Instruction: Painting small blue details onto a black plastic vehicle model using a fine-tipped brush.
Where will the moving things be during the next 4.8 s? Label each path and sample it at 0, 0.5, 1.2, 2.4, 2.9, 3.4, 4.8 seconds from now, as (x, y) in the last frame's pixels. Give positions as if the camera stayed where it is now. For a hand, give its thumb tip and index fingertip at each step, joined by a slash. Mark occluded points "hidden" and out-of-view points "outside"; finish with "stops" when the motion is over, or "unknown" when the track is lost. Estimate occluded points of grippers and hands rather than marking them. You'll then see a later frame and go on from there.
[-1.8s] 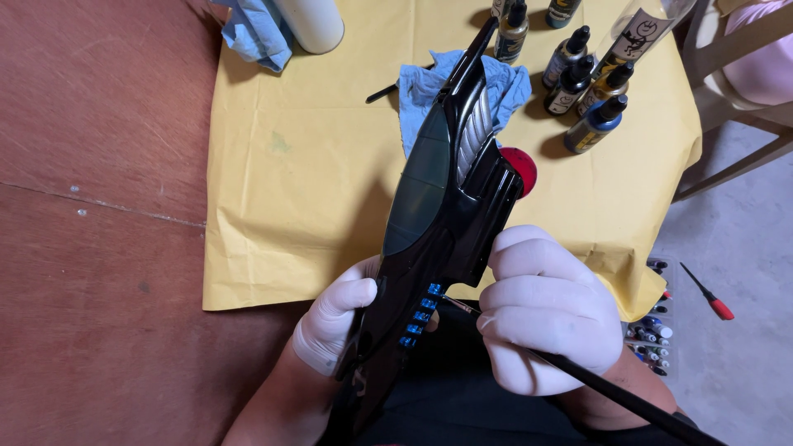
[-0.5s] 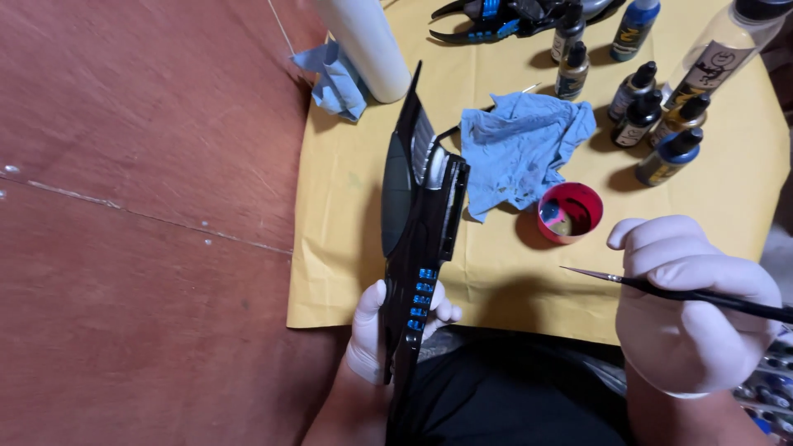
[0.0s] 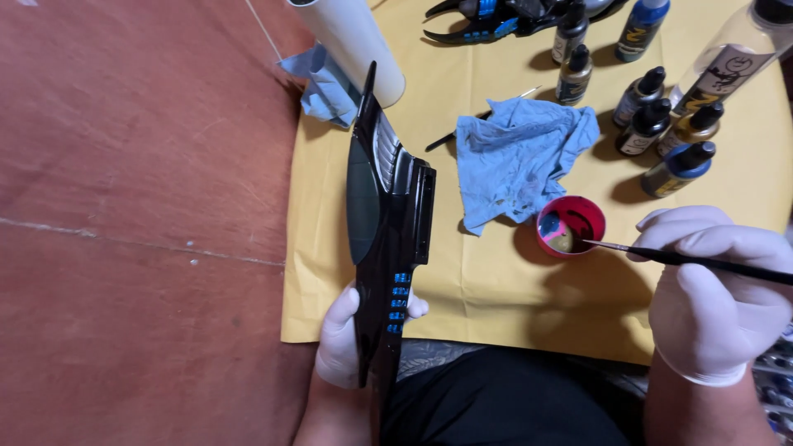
black vehicle model with green canopy: (388, 242) (421, 201) (437, 203) (459, 250) (459, 248) (427, 234) (454, 233)
long black fine-tipped paintbrush: (694, 261) (637, 238) (684, 288) (583, 403) (586, 402) (679, 243) (621, 366)
left hand: (352, 288)/(400, 268) (389, 248)/(430, 229) (392, 249)/(447, 244) (422, 299)/(459, 283) (426, 295)/(464, 281) (399, 286)/(419, 271) (414, 279)/(463, 260)
right hand: (680, 269)/(692, 249) (593, 224)/(595, 217) (660, 303)/(663, 278) (519, 360)/(512, 359) (518, 350)/(508, 353) (616, 227)/(619, 222) (579, 355)/(593, 348)

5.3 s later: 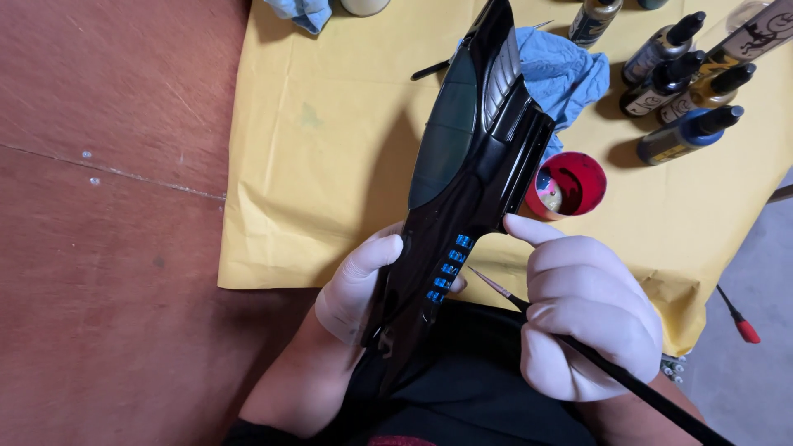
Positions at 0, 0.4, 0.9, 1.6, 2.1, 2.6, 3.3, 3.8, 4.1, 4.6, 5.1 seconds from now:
long black fine-tipped paintbrush: (595, 359) (587, 366) (578, 367) (575, 369) (572, 368) (569, 370) (567, 371) stops
right hand: (532, 322)/(539, 316) (520, 309)/(522, 314) (509, 315)/(512, 312) (509, 314)/(512, 312) (508, 314)/(510, 310) (507, 313)/(510, 313) (506, 313)/(509, 316) (506, 314)/(508, 317) (503, 326)/(508, 316) (502, 320)/(505, 317) (502, 318)/(505, 319)

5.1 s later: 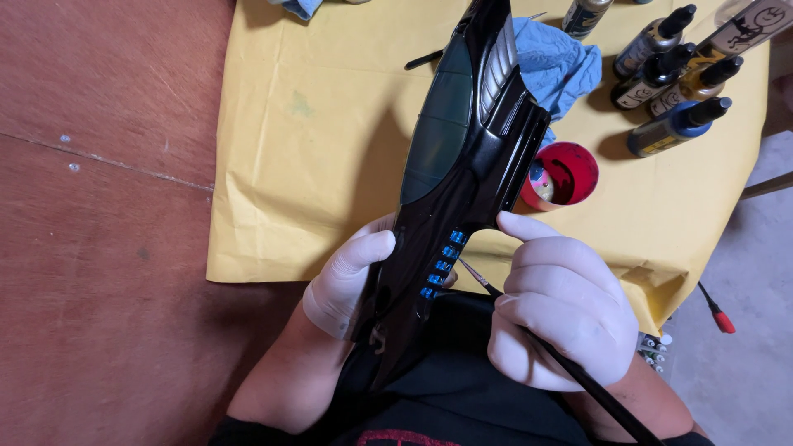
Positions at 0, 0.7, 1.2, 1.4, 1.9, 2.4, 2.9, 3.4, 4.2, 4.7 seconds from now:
black vehicle model with green canopy: (449, 190) (448, 191) (449, 192) (449, 191) (449, 192) (449, 191) (456, 202) stops
long black fine-tipped paintbrush: (559, 357) (557, 357) (558, 358) (559, 358) (559, 360) (561, 360) (587, 366) (575, 368) (568, 366) (563, 364)
left hand: (403, 236)/(446, 220) (399, 238)/(446, 223) (399, 237)/(446, 220) (398, 238)/(445, 219) (401, 238)/(447, 222) (400, 236)/(446, 224) (401, 238)/(447, 231) stops
right hand: (499, 305)/(503, 305) (502, 310)/(505, 309) (502, 306)/(506, 307) (505, 305)/(505, 305) (502, 310)/(506, 307) (499, 309)/(505, 306) (516, 317)/(520, 321) (511, 318)/(509, 324) (506, 315)/(502, 320) (500, 318)/(501, 317)

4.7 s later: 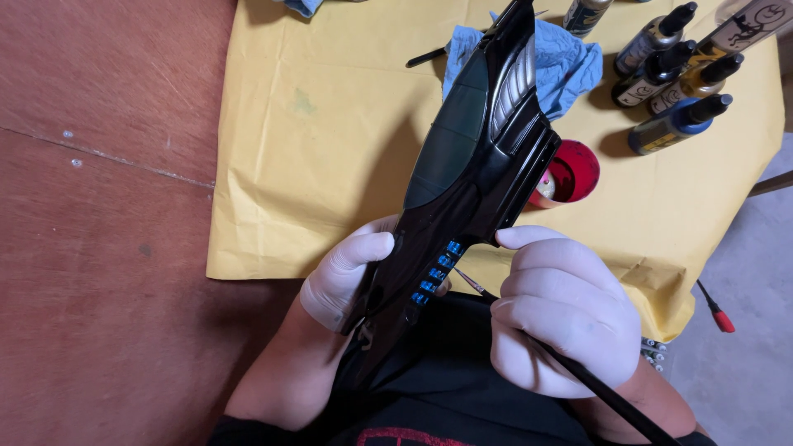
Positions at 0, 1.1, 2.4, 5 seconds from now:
black vehicle model with green canopy: (452, 201) (453, 200) (451, 201) (269, 116)
left hand: (400, 240)/(446, 230) (400, 239)/(446, 233) (400, 240)/(446, 232) (231, 179)/(277, 170)

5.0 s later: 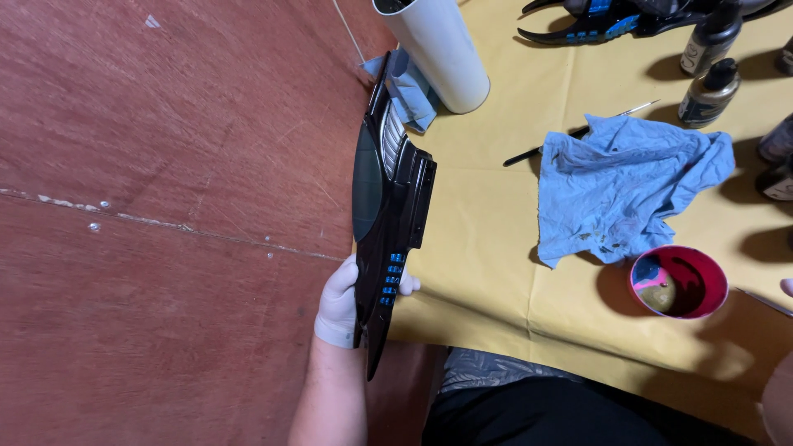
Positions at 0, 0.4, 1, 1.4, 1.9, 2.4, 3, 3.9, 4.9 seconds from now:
black vehicle model with green canopy: (387, 217) (394, 219) (462, 203) (475, 208) (476, 209) (518, 269) (501, 317) (443, 341) (461, 346)
long black fine-tipped paintbrush: hidden outside (772, 310) (748, 299) (792, 340) outside (688, 443) outside outside
left hand: (356, 265)/(389, 258) (363, 267)/(398, 259) (423, 252)/(473, 252) (433, 251)/(478, 237) (432, 250)/(483, 253) (469, 304)/(522, 306) (451, 348)/(499, 338) (379, 293)/(393, 270) (344, 292)/(322, 230)

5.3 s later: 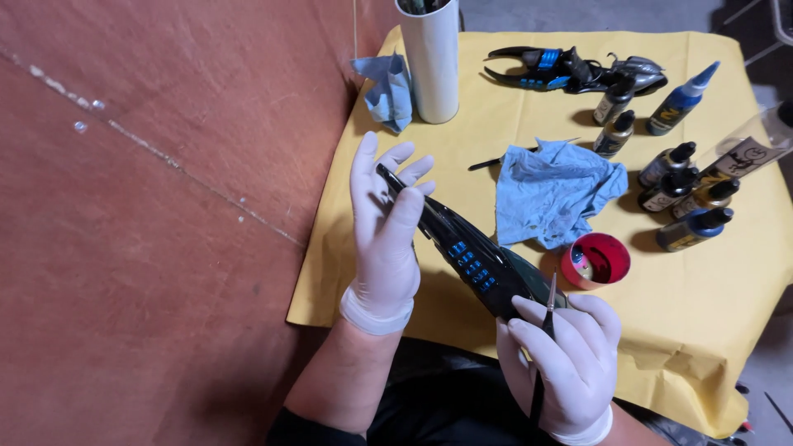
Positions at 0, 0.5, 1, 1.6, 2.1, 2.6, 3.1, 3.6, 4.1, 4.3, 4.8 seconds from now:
black vehicle model with green canopy: (486, 266) (484, 268) (499, 310) (517, 313) (523, 309) (523, 311) (524, 310) (520, 313) stops
long black fine-tipped paintbrush: (543, 353) (538, 352) (620, 388) (660, 403) (644, 407) (634, 417) (662, 420) (653, 425) (649, 422) stops
left hand: (410, 188)/(372, 140) (435, 183)/(398, 135) (477, 211)/(455, 168) (514, 220)/(497, 190) (523, 220)/(504, 194) (524, 224)/(505, 200) (535, 234)/(513, 203) (541, 239)/(517, 204) stops
right hand: (506, 316)/(516, 327) (492, 328)/(514, 324) (593, 388)/(602, 362) (577, 354)/(591, 350) (586, 367)/(593, 352) (573, 375)/(584, 364) (596, 377)/(605, 377) (588, 373)/(596, 380) (582, 369)/(589, 378) stops

